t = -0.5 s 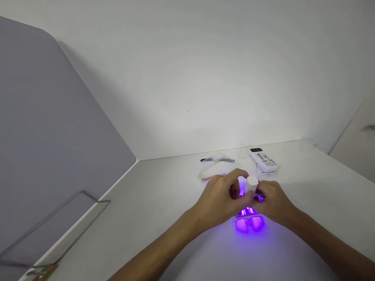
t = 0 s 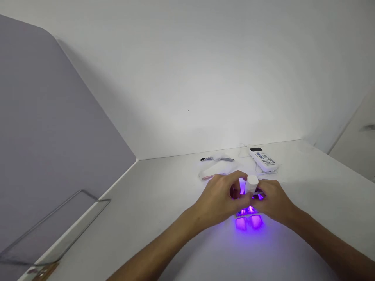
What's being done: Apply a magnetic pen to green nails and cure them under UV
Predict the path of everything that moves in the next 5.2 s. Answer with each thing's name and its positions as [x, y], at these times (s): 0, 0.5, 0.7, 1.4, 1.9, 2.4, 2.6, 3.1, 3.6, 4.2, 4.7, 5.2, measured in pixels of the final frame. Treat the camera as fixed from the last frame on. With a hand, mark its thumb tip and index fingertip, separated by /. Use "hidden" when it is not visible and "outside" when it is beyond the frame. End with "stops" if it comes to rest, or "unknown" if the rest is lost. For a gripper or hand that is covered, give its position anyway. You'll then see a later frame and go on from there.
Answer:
left hand: [247, 196]/[252, 187] [245, 199]/[244, 198] [246, 198]/[243, 199] [248, 191]/[250, 185] [252, 191]/[255, 184] [247, 197]/[250, 190] [247, 198]/[246, 195] [249, 193]/[250, 184] [249, 191]/[249, 183] [247, 199]/[249, 193] [247, 198]/[240, 199] [250, 194]/[251, 184]

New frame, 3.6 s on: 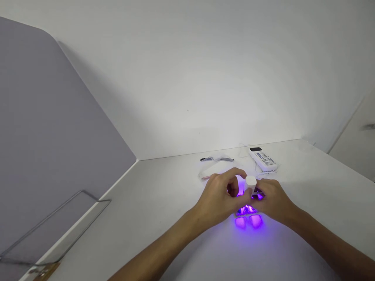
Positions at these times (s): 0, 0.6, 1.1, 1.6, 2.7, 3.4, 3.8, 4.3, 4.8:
left hand: [248, 191]/[249, 183] [246, 199]/[248, 193] [247, 198]/[240, 199] [249, 194]/[251, 184] [245, 199]/[247, 192] [247, 199]/[242, 197] [248, 195]/[251, 185] [249, 193]/[249, 185] [245, 195]/[248, 189]

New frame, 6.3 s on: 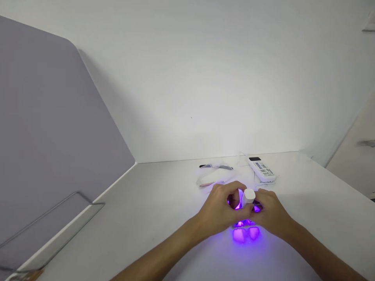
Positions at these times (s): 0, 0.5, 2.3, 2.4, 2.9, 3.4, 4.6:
left hand: [248, 210]/[248, 203] [247, 205]/[247, 199] [271, 278]/outside [254, 221]/[260, 223] [258, 220]/[247, 216] [262, 228]/[253, 219] [262, 228]/[250, 216]
right hand: [247, 208]/[256, 213] [245, 208]/[254, 215] [236, 207]/[247, 214] [238, 206]/[251, 216] [236, 209]/[245, 214] [235, 208]/[242, 212] [237, 208]/[249, 216]

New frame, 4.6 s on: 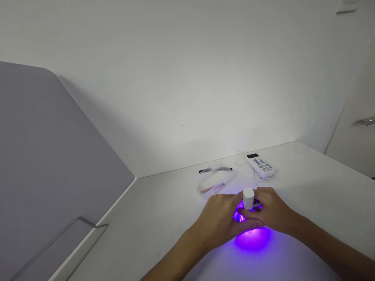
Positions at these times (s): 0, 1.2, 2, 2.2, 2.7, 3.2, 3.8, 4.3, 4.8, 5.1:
left hand: [262, 223]/[251, 213] [237, 220]/[238, 218] [237, 212]/[241, 219] [234, 211]/[241, 218] [236, 211]/[238, 214] [233, 210]/[235, 211] [237, 210]/[241, 216] [235, 211]/[239, 216] [252, 212]/[246, 203] [258, 221]/[247, 212]
right hand: [237, 207]/[250, 212] [241, 207]/[248, 212] [237, 212]/[249, 215] [240, 210]/[250, 214] [240, 209]/[248, 213] [241, 207]/[248, 211] [240, 208]/[249, 211] [241, 208]/[250, 211] [238, 206]/[248, 210] [235, 207]/[243, 209]

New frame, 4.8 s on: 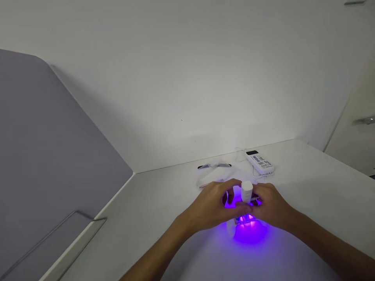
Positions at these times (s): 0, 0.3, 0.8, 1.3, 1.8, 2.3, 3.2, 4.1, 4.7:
left hand: [250, 208]/[244, 199] [256, 217]/[245, 208] [255, 214]/[244, 210] [256, 213]/[240, 211] [256, 211]/[239, 211] [255, 210]/[242, 209] [256, 211]/[243, 210] stops

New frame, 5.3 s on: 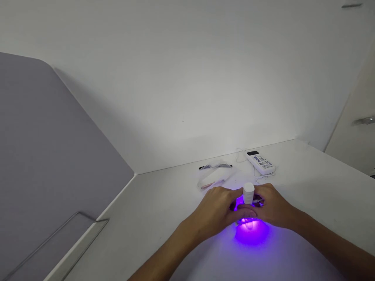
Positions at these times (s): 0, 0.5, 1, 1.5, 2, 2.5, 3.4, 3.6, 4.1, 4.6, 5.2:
left hand: [259, 214]/[243, 213] [259, 214]/[243, 212] [259, 217]/[242, 215] [258, 216]/[246, 213] [260, 215]/[249, 211] [261, 216]/[252, 211] [261, 214]/[251, 210] [262, 215]/[250, 211] [262, 216]/[251, 212] [262, 215]/[251, 211] [260, 215]/[245, 213]
right hand: [237, 207]/[246, 208] [237, 206]/[245, 207] [239, 205]/[250, 207] [243, 203]/[250, 208] [244, 203]/[250, 209] [244, 203]/[250, 208] [241, 203]/[251, 208] [241, 203]/[252, 209] [240, 203]/[252, 208] [240, 203]/[252, 209] [237, 206]/[248, 208]

